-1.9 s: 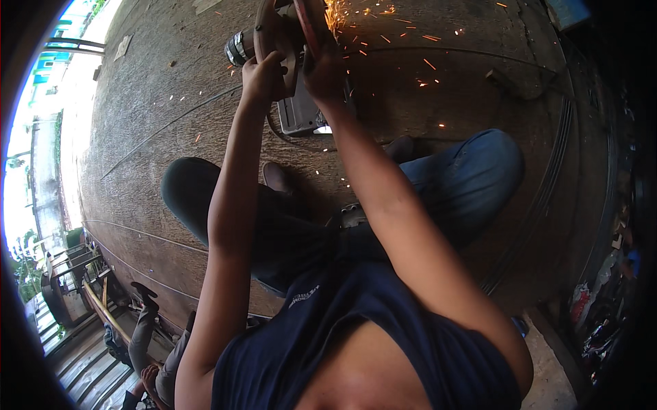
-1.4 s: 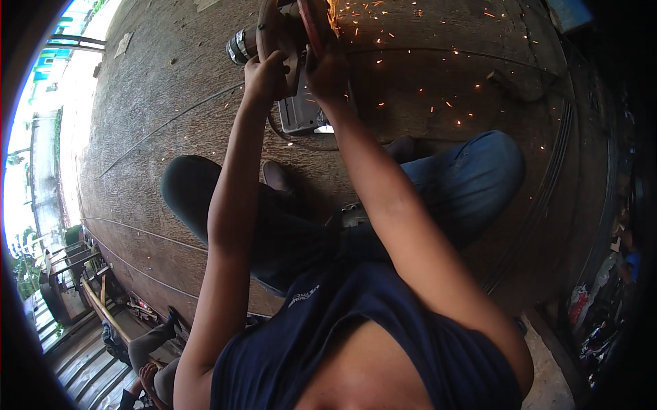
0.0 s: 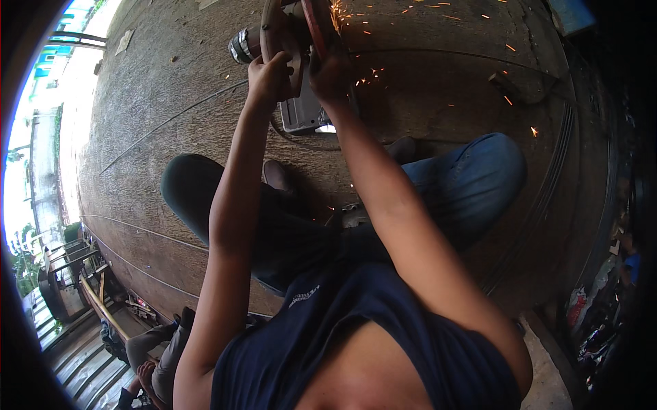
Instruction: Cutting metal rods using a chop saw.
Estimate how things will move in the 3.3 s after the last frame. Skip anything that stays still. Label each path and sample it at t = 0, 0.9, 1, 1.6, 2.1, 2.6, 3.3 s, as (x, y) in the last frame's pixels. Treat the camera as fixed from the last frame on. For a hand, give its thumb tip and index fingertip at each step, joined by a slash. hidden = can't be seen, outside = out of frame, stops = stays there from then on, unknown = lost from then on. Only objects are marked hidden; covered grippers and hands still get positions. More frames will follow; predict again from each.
red chop saw cutting head: (295, 26) (295, 20) (288, 9) (285, 12) (295, 7) outside outside
long thin metal rod: (470, 54) (470, 54) (470, 54) (470, 54) (470, 54) (445, 45) (448, 25)
left hand: (288, 54)/(284, 57) (283, 45)/(276, 43) (268, 14)/(267, 20) outside outside outside outside
right hand: (314, 49)/(334, 31) (313, 44)/(333, 25) (300, 23)/(322, 6) (331, 4)/(337, 6) (409, 58)/(411, 59) (395, 58)/(392, 47) (400, 28)/(399, 25)

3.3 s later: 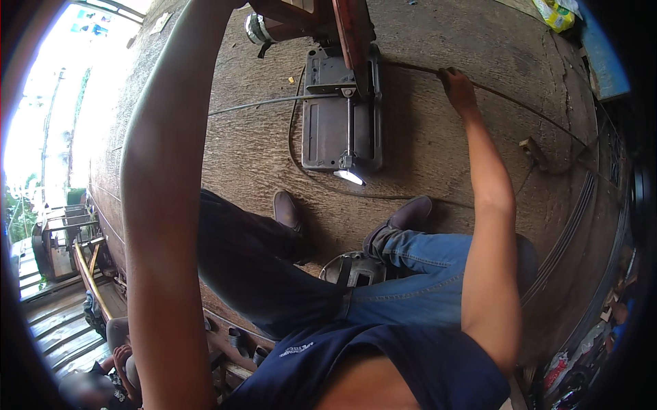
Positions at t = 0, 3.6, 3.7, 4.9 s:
left hand: (294, 7)/outside outside outside outside
right hand: (442, 76)/(441, 72) (431, 82)/(430, 79) stops

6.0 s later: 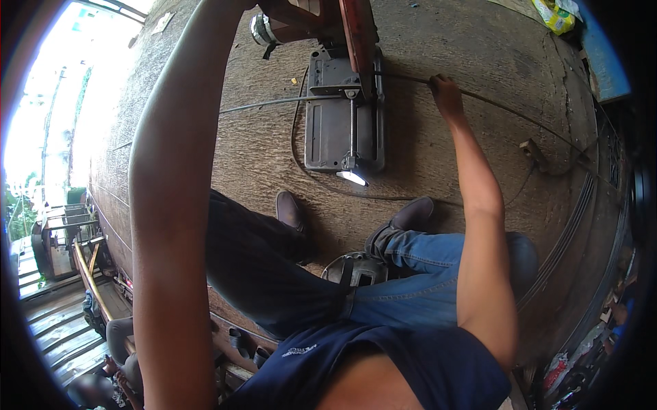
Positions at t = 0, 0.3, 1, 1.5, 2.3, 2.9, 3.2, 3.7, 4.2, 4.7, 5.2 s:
red chop saw cutting head: (328, 20) (337, 23) (336, 21) (325, 9) (338, 10) stops
long thin metal rod: (496, 104) (499, 107) (499, 109) (527, 106) (588, 139) (580, 149) (550, 109) (572, 114) (457, 56) (422, 45) (464, 72)
left hand: (310, 4)/outside (307, 4)/outside (311, 8)/outside outside (472, 109)/(464, 81) (529, 68)/(522, 60) (559, 86)/(543, 66) (148, 0)/outside (202, 23)/(217, 17) (188, 35)/(210, 23) (200, 48)/(200, 34)
right hand: (435, 87)/(436, 86) (437, 87)/(437, 86) (437, 87)/(437, 86) (478, 86)/(474, 80) (546, 84)/(552, 69) (594, 118)/(607, 132) (581, 153)/(572, 138) (618, 200)/(621, 180) (600, 190)/(599, 181) (596, 183)/(592, 178) (594, 180)/(590, 169)

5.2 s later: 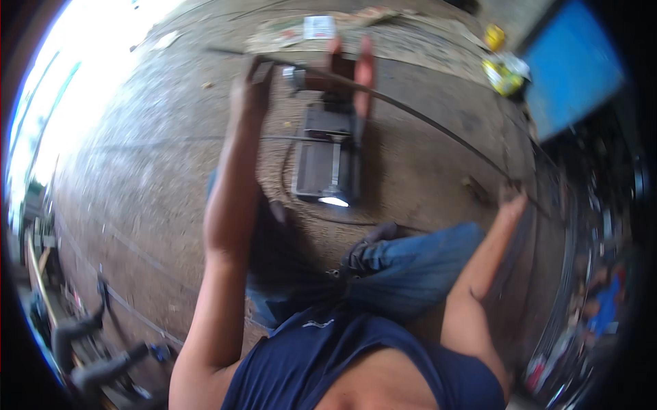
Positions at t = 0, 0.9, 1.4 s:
long thin metal rod: (416, 113) (404, 119) (408, 112)
left hand: (243, 69)/(242, 59) (159, 93)/(166, 92) (164, 71)/(164, 70)
right hand: (517, 176)/(513, 170) (496, 150)/(490, 155) (506, 155)/(502, 155)

